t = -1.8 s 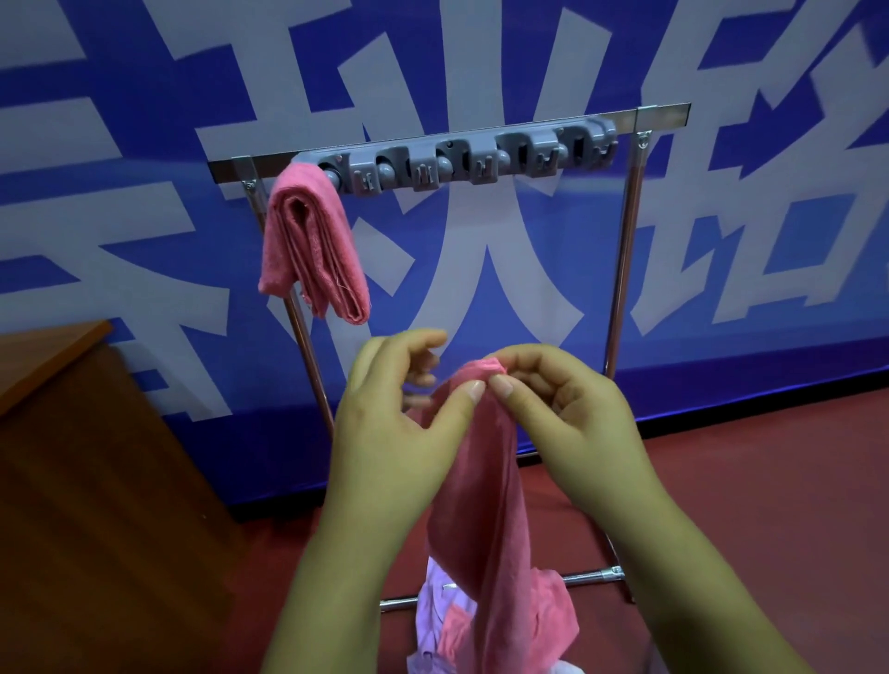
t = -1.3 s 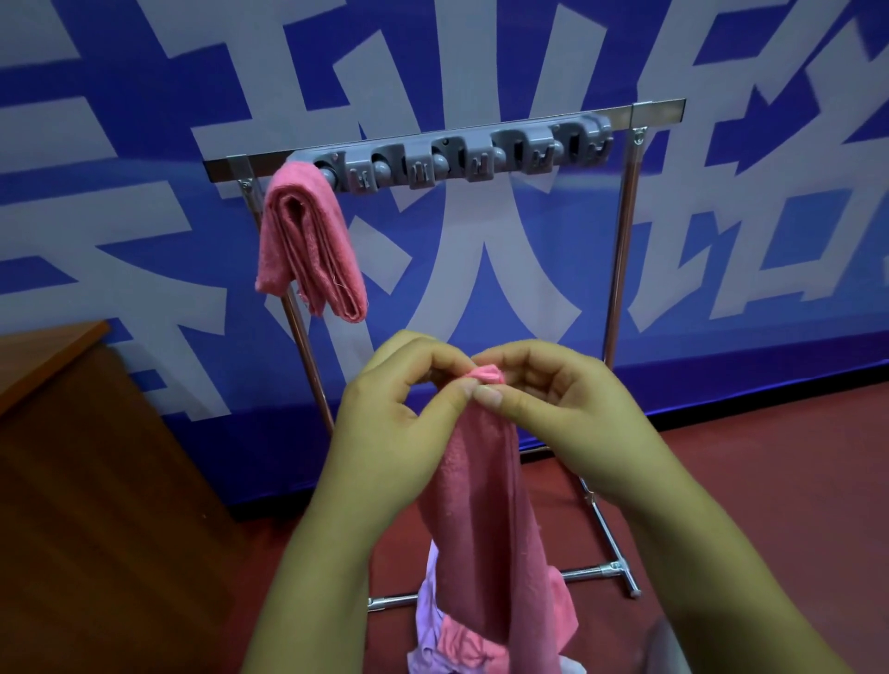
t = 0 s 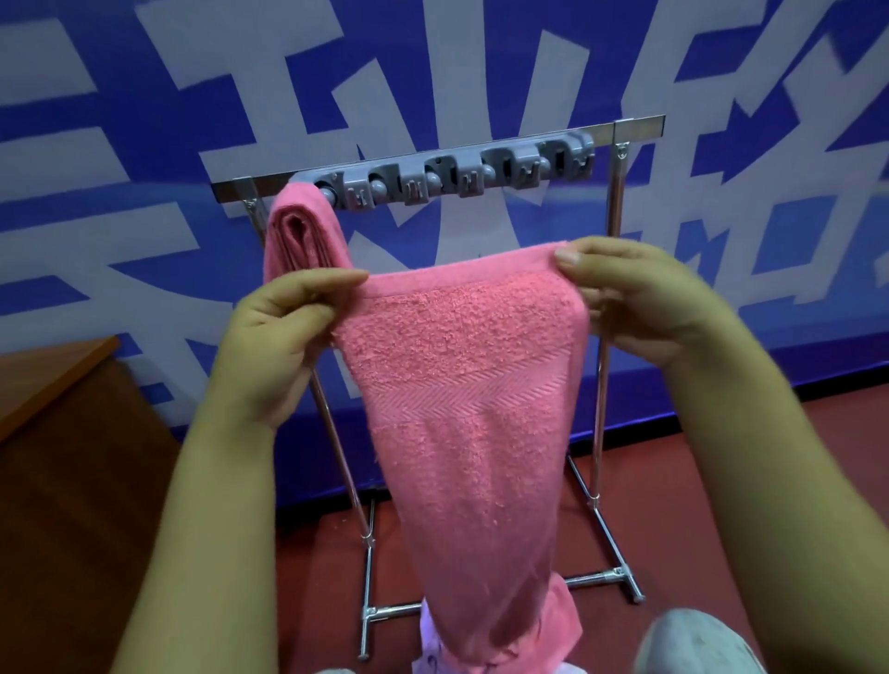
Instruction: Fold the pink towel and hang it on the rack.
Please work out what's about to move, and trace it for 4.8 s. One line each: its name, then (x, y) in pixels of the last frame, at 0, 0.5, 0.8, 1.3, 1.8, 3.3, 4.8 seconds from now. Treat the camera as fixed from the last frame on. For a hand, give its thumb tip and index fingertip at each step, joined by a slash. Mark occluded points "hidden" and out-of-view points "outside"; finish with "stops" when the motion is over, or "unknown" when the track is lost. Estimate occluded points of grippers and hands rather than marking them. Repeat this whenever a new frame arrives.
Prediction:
pink terry towel with herringbone band: (472, 438) (471, 479) (459, 458) (463, 490) (461, 486) (480, 478) (438, 447)
left hand: (340, 314)/(368, 277) (384, 349)/(405, 330) (414, 345)/(432, 326) (425, 354)/(442, 333) (443, 354)/(451, 346) (430, 382)/(406, 378) (433, 251)/(440, 249)
right hand: (557, 263)/(543, 268) (484, 307)/(486, 311) (441, 326)/(441, 324) (444, 355)/(442, 339) (454, 350)/(441, 341) (478, 344)/(463, 343) (450, 406)/(456, 368)

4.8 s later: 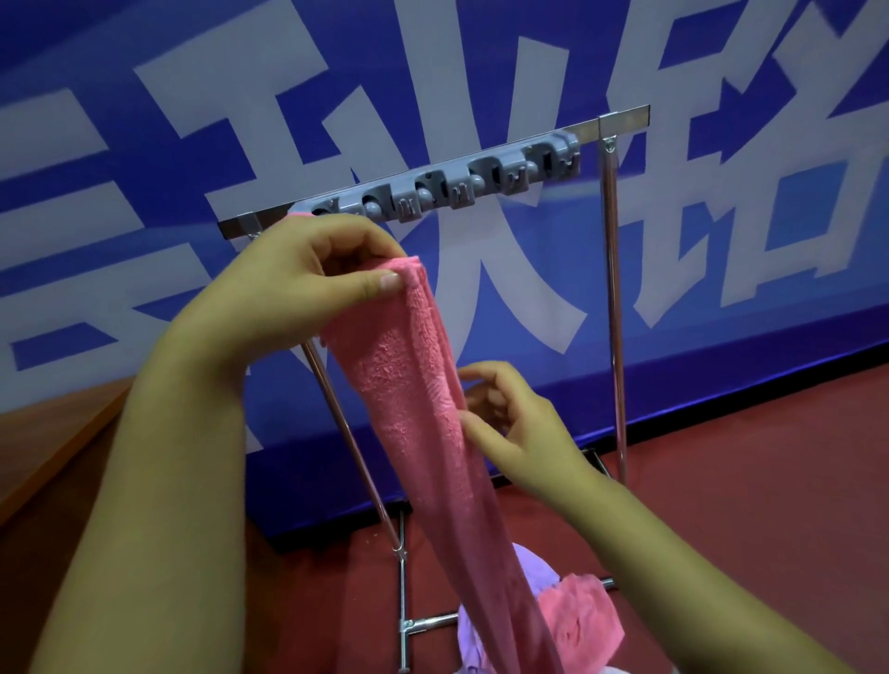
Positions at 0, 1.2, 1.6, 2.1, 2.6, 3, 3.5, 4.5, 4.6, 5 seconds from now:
pink terry towel with herringbone band: (438, 459) (430, 416) (433, 411) (435, 429) (511, 500) (482, 508) (469, 504) (451, 502) (457, 501) (449, 501)
left hand: (410, 273)/(419, 269) (372, 184)/(373, 183) (355, 182)/(356, 178) (353, 194)/(356, 189) (342, 396)/(345, 406) (432, 469)/(430, 488) (471, 461)/(461, 439) (446, 411)/(436, 420) (445, 405)/(434, 410) (420, 383)/(436, 379)
right hand: (450, 417)/(452, 380) (477, 464)/(476, 475) (484, 467)/(499, 468) (495, 527)/(471, 510) (521, 463)/(475, 467) (476, 402)/(439, 397) (467, 394)/(428, 390) (470, 432)/(392, 445) (453, 433)/(393, 436) (436, 411)/(389, 412)

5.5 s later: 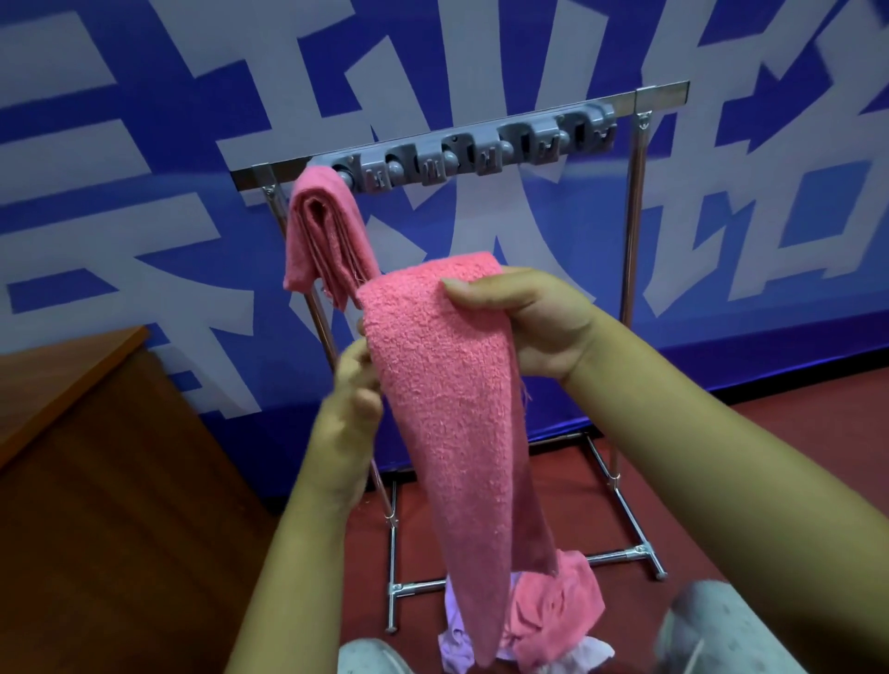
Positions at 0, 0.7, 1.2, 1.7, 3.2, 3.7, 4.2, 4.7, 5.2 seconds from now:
pink terry towel with herringbone band: (458, 424) (490, 351) (474, 387) (474, 383) (527, 314) (503, 333) (494, 345) (496, 358) (490, 372)
left hand: (376, 394)/(420, 351) (512, 520)/(475, 471) (417, 419)/(452, 367) (503, 427)/(491, 383) (434, 488)/(430, 452) unknown
right hand: (444, 300)/(395, 305) (484, 174)/(428, 184) (452, 199)/(393, 210) (452, 211)/(401, 226) (649, 114)/(605, 108) (620, 209)/(644, 211) (655, 330)/(597, 337) (641, 340)/(602, 340) (561, 437)/(529, 480)

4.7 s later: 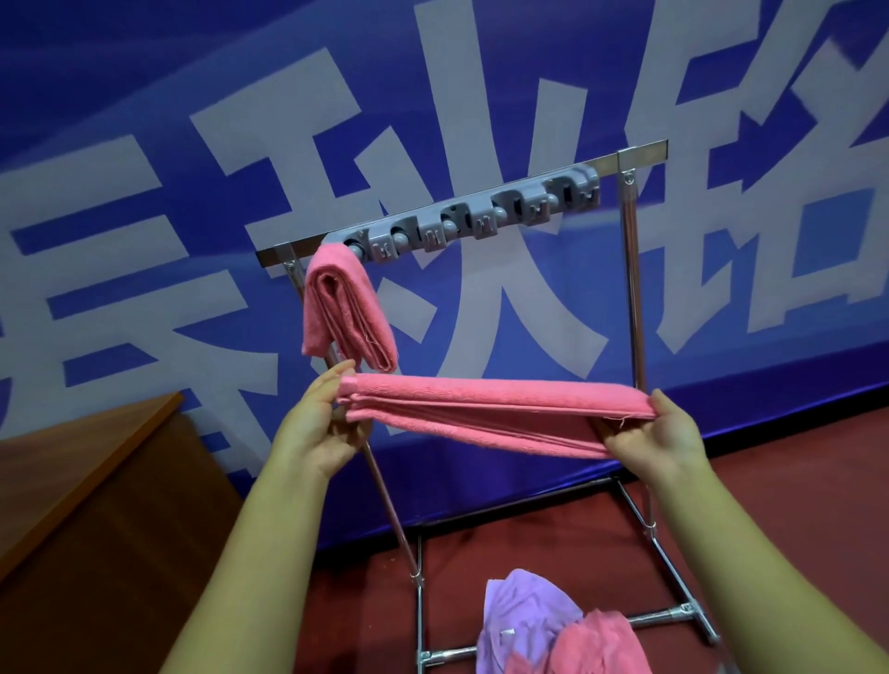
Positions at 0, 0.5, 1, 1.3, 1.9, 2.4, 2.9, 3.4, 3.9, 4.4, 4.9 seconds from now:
pink terry towel with herringbone band: (500, 413) (492, 429) (482, 380) (469, 364) (442, 415) (449, 420) (422, 360) (403, 290) (399, 303) (399, 313) (398, 301)
left hand: (358, 376)/(359, 365) (429, 321)/(425, 312) (446, 263)/(449, 275) (393, 255)/(398, 271) (407, 430)/(401, 405) (466, 365)/(410, 288) (397, 293)/(398, 260) (358, 244)/(356, 219) (363, 251)/(369, 228) (372, 262)/(378, 234) (437, 421)/(409, 373)
right hand: (644, 387)/(607, 388) (573, 489)/(544, 536) (458, 428)/(494, 364) (486, 394)/(478, 379) (448, 338)/(416, 321) (441, 321)/(428, 316) (432, 282)/(409, 256) (404, 242)/(388, 232) (406, 263)/(391, 249) (396, 273)/(380, 237) (493, 471)/(493, 462)

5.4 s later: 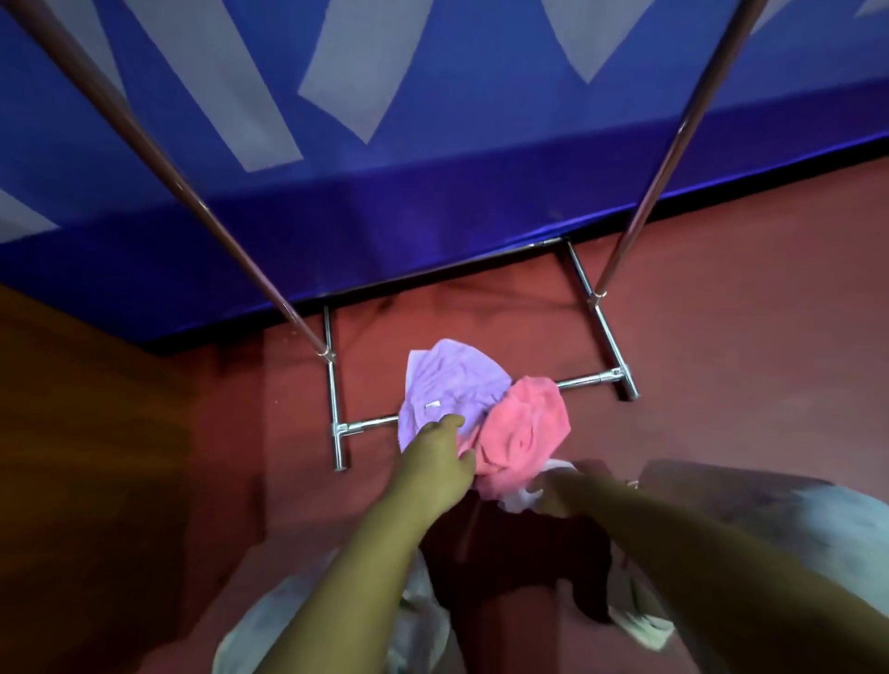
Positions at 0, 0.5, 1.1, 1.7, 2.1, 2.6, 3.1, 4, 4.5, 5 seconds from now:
pink towel with striped border: (520, 434) (512, 419) (526, 511) (608, 589) hidden hidden outside (645, 546) hidden hidden
left hand: (479, 451)/(468, 417) (452, 416)/(451, 391) (465, 494)/(444, 423) (384, 517)/(414, 484) unknown
right hand: (541, 495)/(538, 483) (479, 476)/(491, 454) (546, 429)/(529, 432) (718, 318)/(736, 285) unknown

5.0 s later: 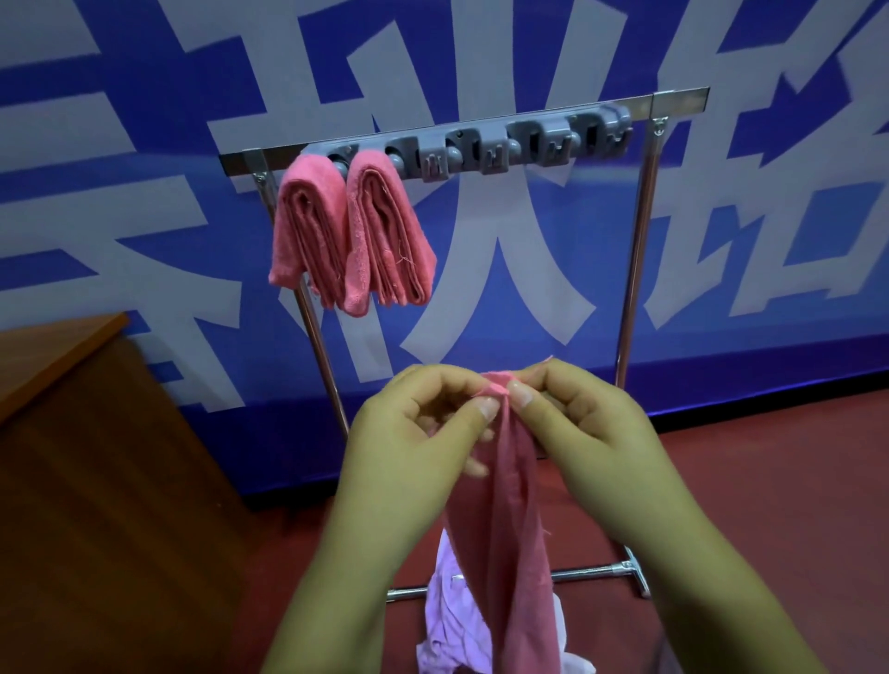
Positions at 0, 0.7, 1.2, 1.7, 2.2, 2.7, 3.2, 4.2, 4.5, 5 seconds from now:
pink towel with striped border: (507, 528) (500, 541) (519, 505) (493, 478) (475, 501) (473, 482) (474, 524) (486, 534) (471, 538) (486, 523)
left hand: (493, 402)/(503, 396) (526, 421)/(491, 414) (436, 504)/(425, 495) (375, 355)/(372, 323) (375, 380)/(385, 363) (445, 387)/(460, 350) (455, 360)/(467, 355) (471, 378)/(478, 377) (476, 376)/(475, 368) (439, 420)/(422, 389)
right hand: (507, 390)/(483, 402) (488, 434)/(483, 423) (557, 364)/(552, 380) (599, 301)/(583, 307) (523, 338)/(520, 336) (462, 346)/(450, 337) (466, 360)/(448, 345) (487, 382)/(476, 377) (479, 384)/(470, 376) (493, 377)/(496, 373)

